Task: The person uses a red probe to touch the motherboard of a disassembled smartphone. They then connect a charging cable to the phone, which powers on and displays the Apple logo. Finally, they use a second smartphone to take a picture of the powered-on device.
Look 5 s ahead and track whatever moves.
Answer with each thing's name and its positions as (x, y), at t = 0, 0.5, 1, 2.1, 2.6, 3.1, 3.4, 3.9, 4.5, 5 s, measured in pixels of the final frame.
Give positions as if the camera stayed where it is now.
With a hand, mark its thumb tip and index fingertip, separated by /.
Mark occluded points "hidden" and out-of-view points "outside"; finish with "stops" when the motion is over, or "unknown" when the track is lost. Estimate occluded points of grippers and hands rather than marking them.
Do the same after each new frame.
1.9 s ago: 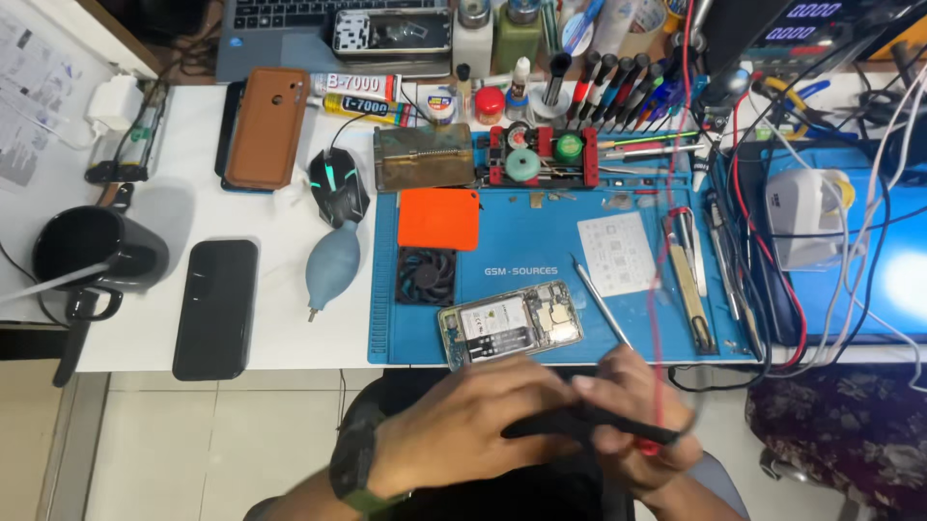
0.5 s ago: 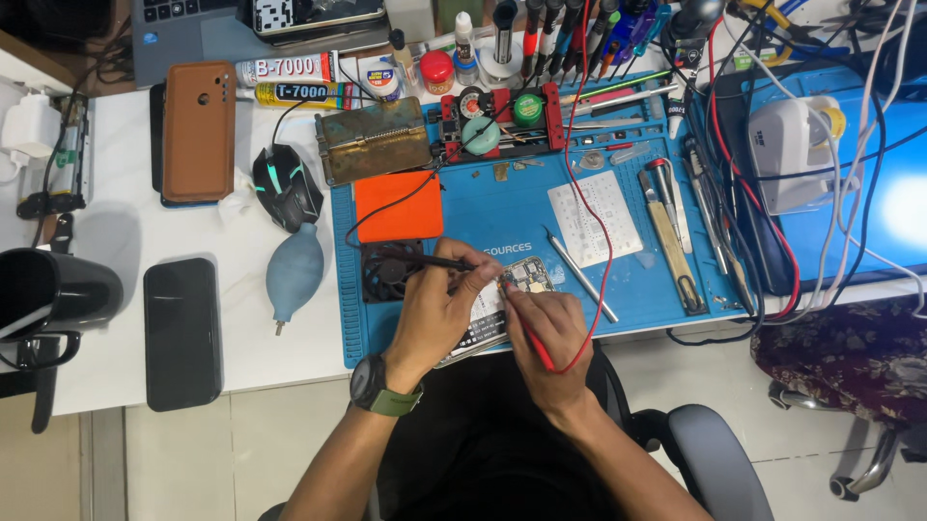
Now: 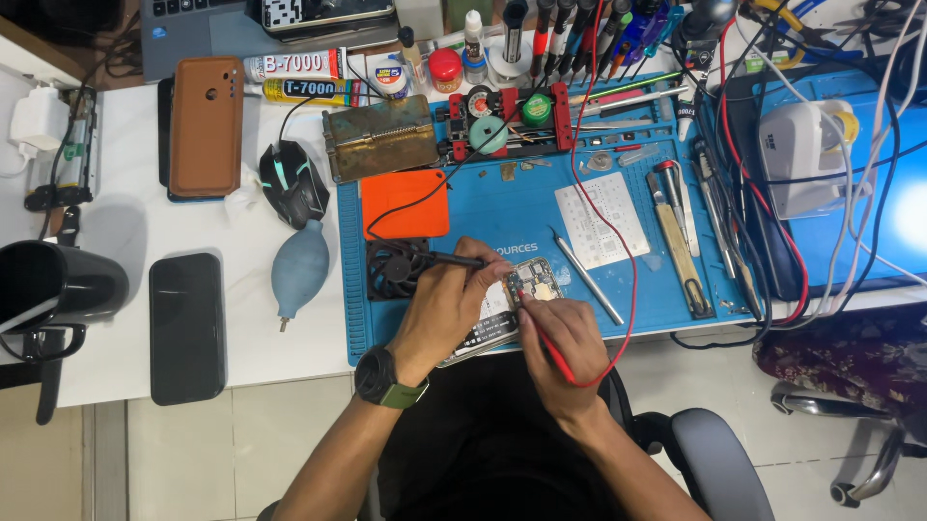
red test probe: (549, 344) (538, 338) (537, 337) (537, 336) (538, 336) (537, 336) (537, 335) (536, 337) (536, 337) (656, 456)
black test probe: (456, 260) (454, 275) (452, 260) (454, 260) (456, 261) (457, 262) (457, 261) (460, 261) (460, 259) (666, 412)
left hand: (508, 271)/(500, 270) (504, 274)/(498, 274) (502, 265)/(494, 264) (504, 268)/(496, 267) (503, 267)/(499, 268) (503, 270)/(497, 268) (504, 269)/(498, 270) (496, 275)/(492, 268) (495, 274)/(493, 269) (590, 385)/(586, 396)
right hand: (522, 320)/(523, 310) (513, 312)/(512, 302) (512, 308)/(511, 298) (512, 307)/(510, 298) (513, 307)/(511, 298) (512, 308)/(511, 299) (511, 307)/(512, 298) (511, 314)/(514, 302) (511, 314)/(514, 299) (643, 462)/(642, 372)

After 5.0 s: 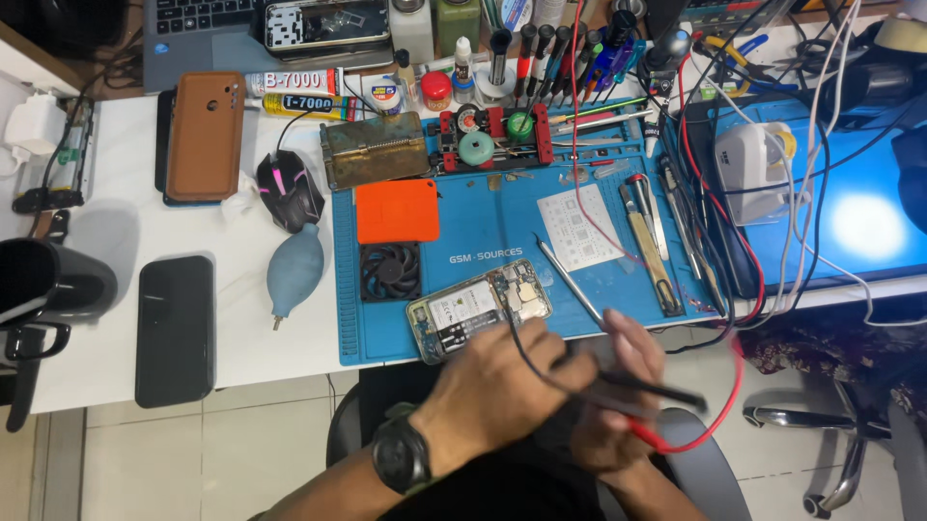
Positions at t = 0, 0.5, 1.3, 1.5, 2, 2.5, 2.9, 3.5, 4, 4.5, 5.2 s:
disassembled green smartphone: (478, 310) (486, 296) (117, 172) (184, 176) (220, 274) (215, 321) (329, 273) (517, 348) (518, 341) (514, 344) (520, 337)
red test probe: (637, 427) (813, 382) hidden hidden hidden hidden hidden hidden hidden hidden hidden
black test probe: (645, 388) (830, 406) hidden hidden hidden hidden hidden hidden hidden hidden hidden
square metal stencil: (579, 227) (579, 227) (579, 227) (571, 215) (407, 189) (397, 201) stops
silver precision knife: (569, 281) (569, 281) (650, 222) (672, 239) stops
left hand: (575, 369)/(572, 379) (493, 341)/(467, 267) (76, 185)/(149, 107) (152, 196)/(192, 162) (215, 309)/(233, 248) (208, 349)/(209, 297) (238, 281)/(353, 230) (455, 352)/(525, 351) (489, 371)/(507, 362) (484, 376)/(498, 364) (488, 378)/(502, 362)
right hand: (626, 432)/(622, 352) (810, 404)/(847, 396) (645, 246)/(665, 233) (552, 256)/(608, 209) (415, 182)/(410, 159) (403, 197)/(400, 169) (507, 198)/(500, 199) (540, 359)/(539, 297) (525, 367)/(534, 301) (512, 362)/(528, 317) (513, 357)/(530, 315)

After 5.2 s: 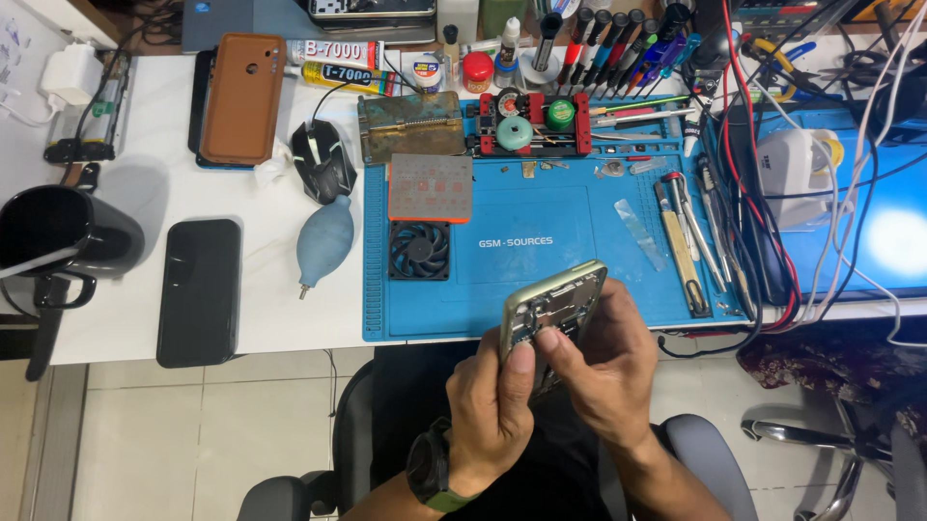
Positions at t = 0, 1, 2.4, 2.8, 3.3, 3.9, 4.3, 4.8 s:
disassembled green smartphone: (550, 324) (449, 171) (489, 246) (504, 279) outside (425, 471) (462, 418) (493, 395)
black charging cable: hidden (816, 307) (846, 342) (819, 357) outside (642, 343) (632, 238) (654, 244)
left hand: (522, 360)/(533, 346) (444, 164)/(424, 106) (466, 229)/(460, 195) (489, 264)/(491, 237) outside/(748, 512) (422, 484)/(442, 467) (453, 424)/(480, 403) (483, 395)/(504, 371)
right hand: (548, 341)/(567, 301) (802, 332)/(790, 328) (854, 360)/(844, 367) (829, 390)/(816, 397) outside outside (774, 49)/(776, 54) (745, 35)/(748, 57)

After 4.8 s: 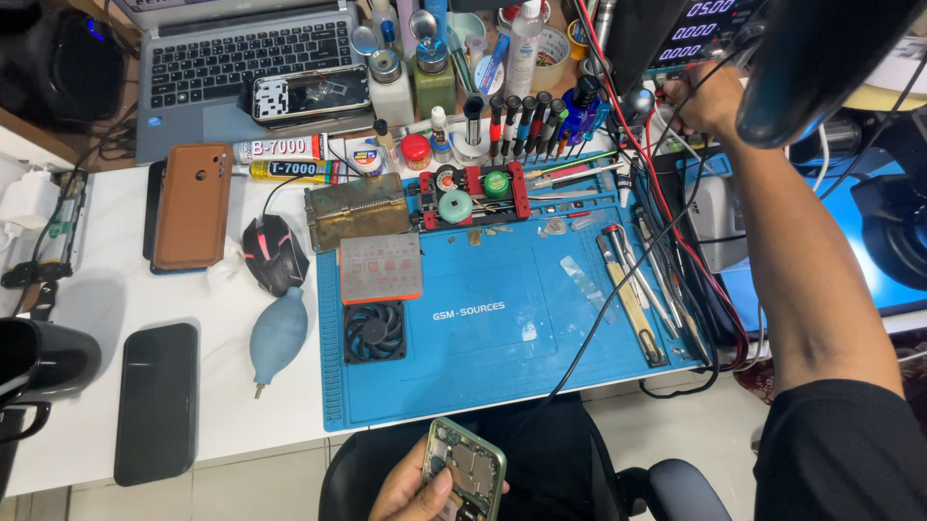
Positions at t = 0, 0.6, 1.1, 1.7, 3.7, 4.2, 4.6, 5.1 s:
disassembled green smartphone: (463, 475) (475, 474) (475, 473) (484, 471) (457, 265) (474, 354) (477, 350) (468, 362)
black charging cable: (616, 289) (615, 290) (612, 289) (622, 292) hidden (758, 462) (708, 406) (711, 511)
left hand: (450, 478)/(475, 445) (465, 478)/(488, 448) (466, 474)/(487, 445) (474, 474)/(492, 443) (411, 246)/(482, 235) (436, 345)/(474, 301) (415, 332)/(485, 299) (413, 343)/(491, 318)
right hand: (664, 92)/(669, 111) (664, 116)/(672, 120) (659, 110)/(676, 101) (649, 103)/(671, 100) unknown

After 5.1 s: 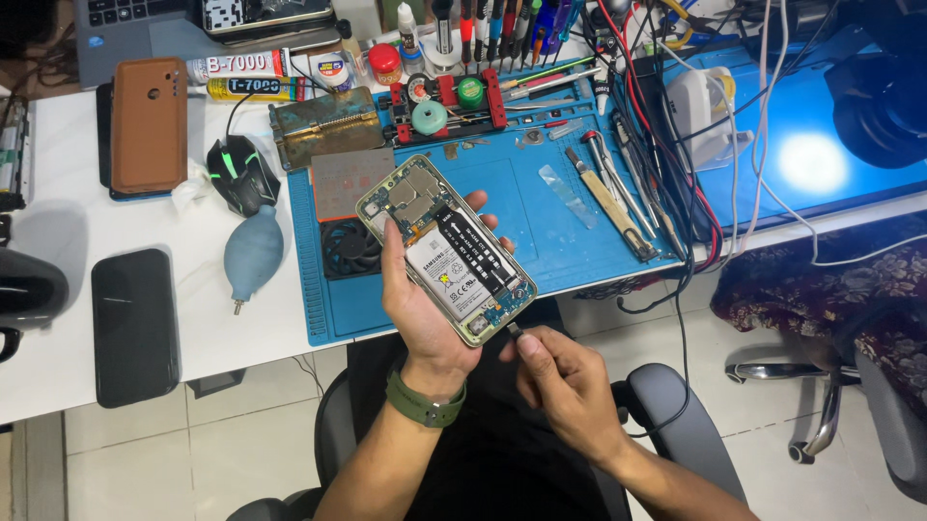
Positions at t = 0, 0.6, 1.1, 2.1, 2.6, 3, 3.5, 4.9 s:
disassembled green smartphone: (446, 250) (450, 253) (460, 258) (497, 292) (499, 305) (509, 294) (527, 271) (496, 270)
black charging cable: (684, 373) (683, 373) (680, 382) (636, 439) (636, 444) (638, 441) (640, 433) (680, 412)
left hand: (388, 233)/(467, 206) (373, 250)/(465, 206) (401, 245)/(468, 222) (484, 280)/(455, 225) (487, 292)/(462, 238) (502, 293)/(461, 235) (566, 329)/(522, 267) (514, 323)/(495, 260)
right hand: (530, 348)/(506, 370) (523, 345)/(515, 378) (534, 335)/(524, 338) (509, 277)/(511, 271) (510, 284)/(512, 283) (522, 276)/(526, 273) (547, 261)/(549, 252) (528, 308)/(532, 274)

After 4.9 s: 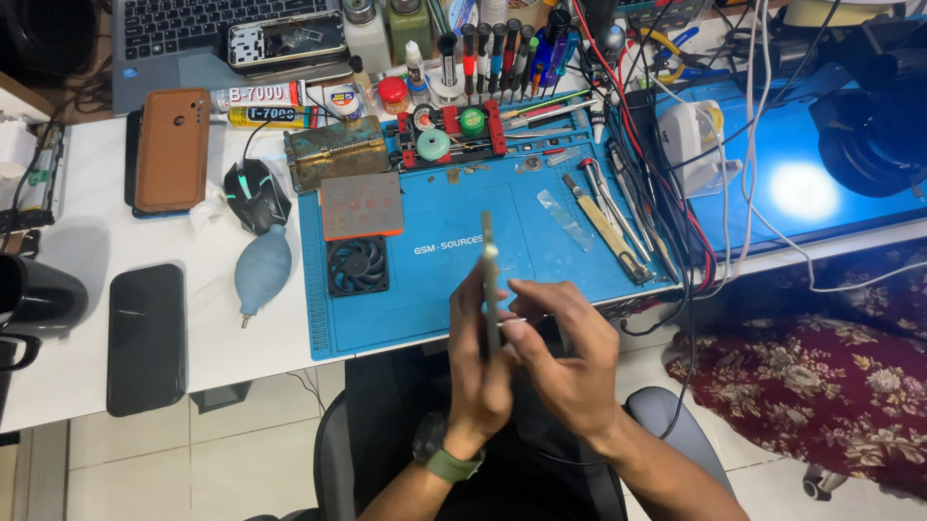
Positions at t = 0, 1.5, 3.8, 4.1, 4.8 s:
disassembled green smartphone: (490, 289) (491, 249) (473, 233) (446, 236) (411, 217)
black charging cable: (666, 431) (728, 385) (642, 391) (605, 396) (618, 362)
left hand: (506, 341)/(489, 280) (455, 266)/(504, 230) (431, 237)/(487, 199) (399, 229)/(466, 206) (366, 216)/(429, 189)
right hand: (518, 326)/(523, 293) (685, 470)/(740, 502) (399, 412)/(377, 434) unknown

